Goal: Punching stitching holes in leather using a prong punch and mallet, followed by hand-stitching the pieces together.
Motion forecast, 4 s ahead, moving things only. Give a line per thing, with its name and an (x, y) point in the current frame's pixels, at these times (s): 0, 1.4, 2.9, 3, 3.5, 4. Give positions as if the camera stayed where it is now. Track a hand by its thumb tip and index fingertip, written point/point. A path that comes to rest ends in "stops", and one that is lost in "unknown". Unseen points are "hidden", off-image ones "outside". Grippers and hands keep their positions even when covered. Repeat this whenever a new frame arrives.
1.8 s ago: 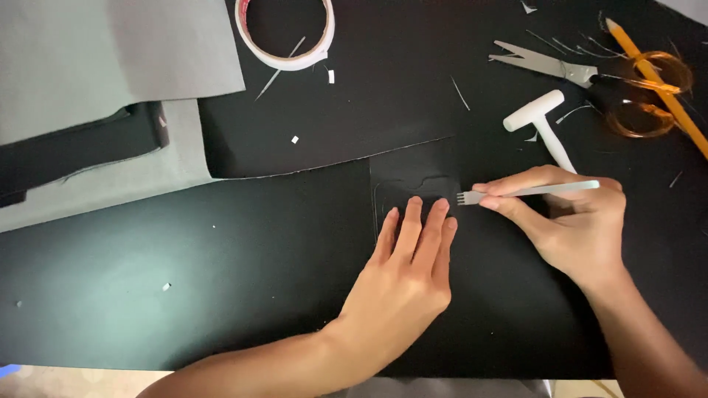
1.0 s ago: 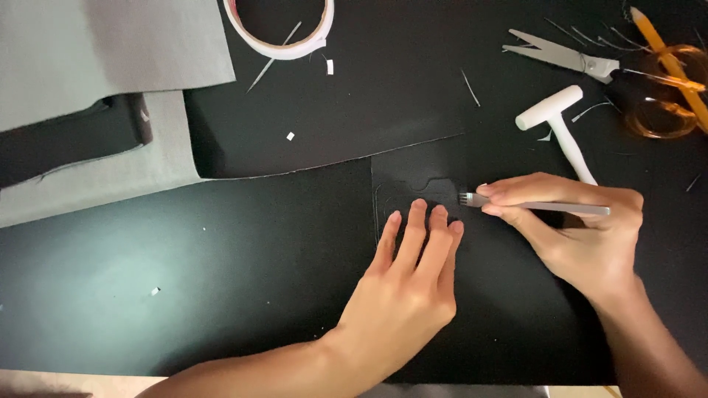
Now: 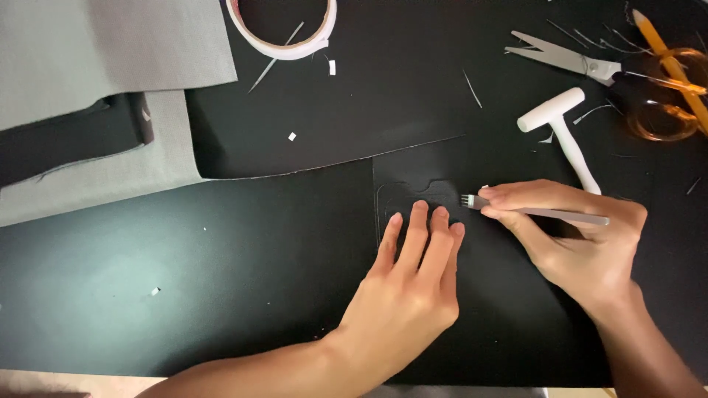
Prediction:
metal prong punch: (535, 211) (521, 204) (496, 209) (503, 210) (512, 213) (512, 206)
white mallet: (569, 143) (569, 143) (622, 186) (598, 196) (692, 193) (560, 219)
left hand: (433, 253)/(456, 229) (450, 253)/(450, 231) (494, 212)/(497, 215) (500, 217)/(503, 219) (503, 222)/(508, 221) (501, 227)/(506, 221)
right hand: (486, 202)/(492, 203) (482, 192)/(478, 207) (682, 262)/(633, 243) (664, 281)/(634, 267) outside (657, 298)/(649, 277)

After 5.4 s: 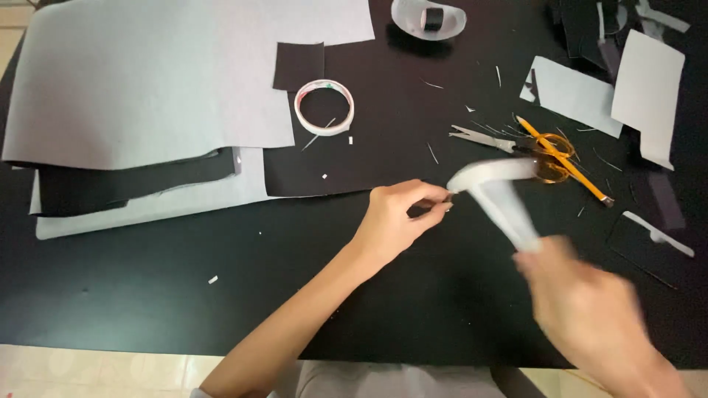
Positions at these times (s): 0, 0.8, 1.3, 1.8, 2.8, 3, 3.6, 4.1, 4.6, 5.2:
metal prong punch: (447, 198) (446, 198) (446, 203) (448, 200) (445, 195) (468, 204) (498, 205) (482, 214) (478, 218) (480, 223)
white mallet: (507, 210) (495, 213) (503, 217) (500, 215) (501, 196) stops
left hand: (448, 206)/(449, 198) (448, 207)/(447, 200) (447, 212)/(446, 204) (448, 210)/(447, 201) (432, 200)/(438, 182) (430, 260)/(430, 232) (431, 259)/(428, 238) (423, 252)/(432, 240) stops
right hand: (609, 282)/(584, 266) (564, 282)/(551, 270) (593, 304)/(572, 271) (582, 281)/(576, 269) (435, 206)/(440, 203) (439, 212)/(443, 208) (471, 211)/(478, 209) (451, 217)/(456, 214) (444, 224)/(453, 219) (448, 231)/(454, 221)

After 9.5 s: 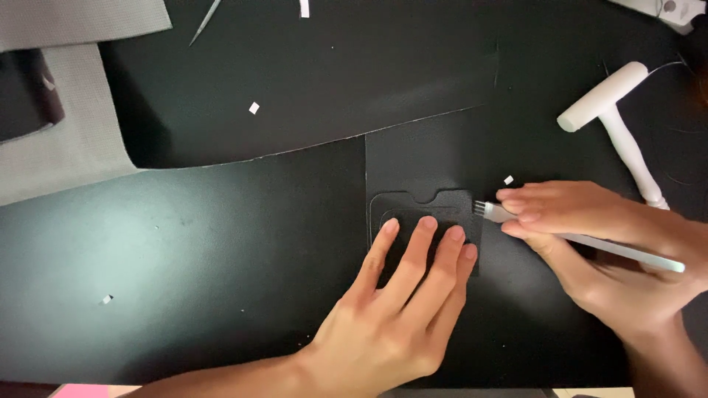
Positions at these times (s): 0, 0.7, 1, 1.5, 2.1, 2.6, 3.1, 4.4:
metal prong punch: (577, 238) (577, 239) (575, 244) (572, 246) (547, 229) (518, 253) (566, 260) (545, 276)
white mallet: (625, 143) (625, 143) (625, 143) (625, 143) (625, 143) (625, 143) (625, 143) (627, 221)
left hand: (452, 287)/(467, 251) (453, 286)/(469, 253) (452, 281)/(468, 255) (451, 283)/(468, 255) (563, 290)/(580, 253) (516, 247)/(514, 259) (553, 249)/(563, 266) (540, 280)/(541, 294)
right hand: (506, 227)/(517, 225) (500, 218)/(519, 221) (501, 218)/(518, 224) (503, 217)/(512, 220) (529, 219)/(514, 223) (665, 230)/outside (640, 208)/(685, 178) (707, 369)/outside

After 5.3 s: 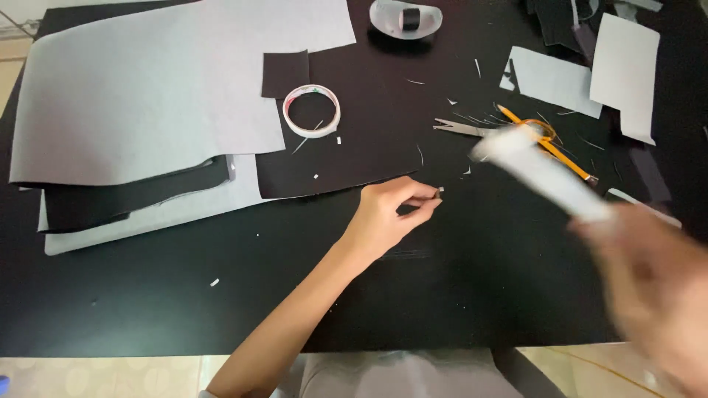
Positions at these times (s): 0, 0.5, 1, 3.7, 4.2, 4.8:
white mallet: (548, 179) (481, 205) (691, 116) (536, 192) (496, 190) (536, 185)
right hand: (594, 235)/(581, 226) (525, 252)/(532, 253) (648, 234)/(636, 228) (593, 240)/(596, 241) (549, 243)/(547, 239) (587, 238)/(560, 236)

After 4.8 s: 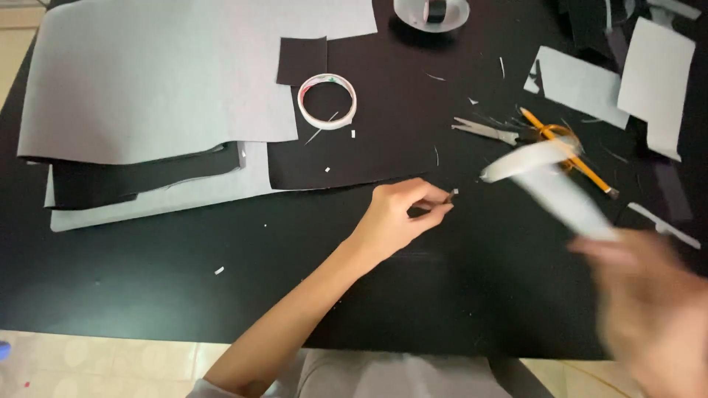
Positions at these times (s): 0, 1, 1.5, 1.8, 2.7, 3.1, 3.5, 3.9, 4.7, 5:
metal prong punch: (449, 197) (445, 195) (477, 189) (492, 205) (472, 224) (517, 196) (470, 135) (397, 128) stops
white mallet: (559, 195) (482, 174) stops
black leather wallet piece: (421, 239) (421, 239) (414, 213) (414, 216) (425, 240) (414, 239) (407, 228) (403, 222) (412, 216) (411, 219)
left hand: (449, 210)/(449, 203) (447, 204)/(444, 199) (419, 192)/(415, 182) (424, 205)/(408, 157) (429, 232)/(421, 228) (413, 220)/(416, 220) (399, 212)/(414, 197) (392, 207)/(409, 194) (410, 202)/(416, 189) (411, 203)/(413, 199)
right hand: (607, 254)/(577, 249) (442, 197)/(445, 192) (452, 198)/(456, 195) (462, 210)/(469, 207) (448, 226)/(450, 226) (497, 198)/(500, 197) (467, 152)/(462, 132) (411, 125)/(408, 117) (458, 223)/(447, 204) (459, 221)/(446, 206)

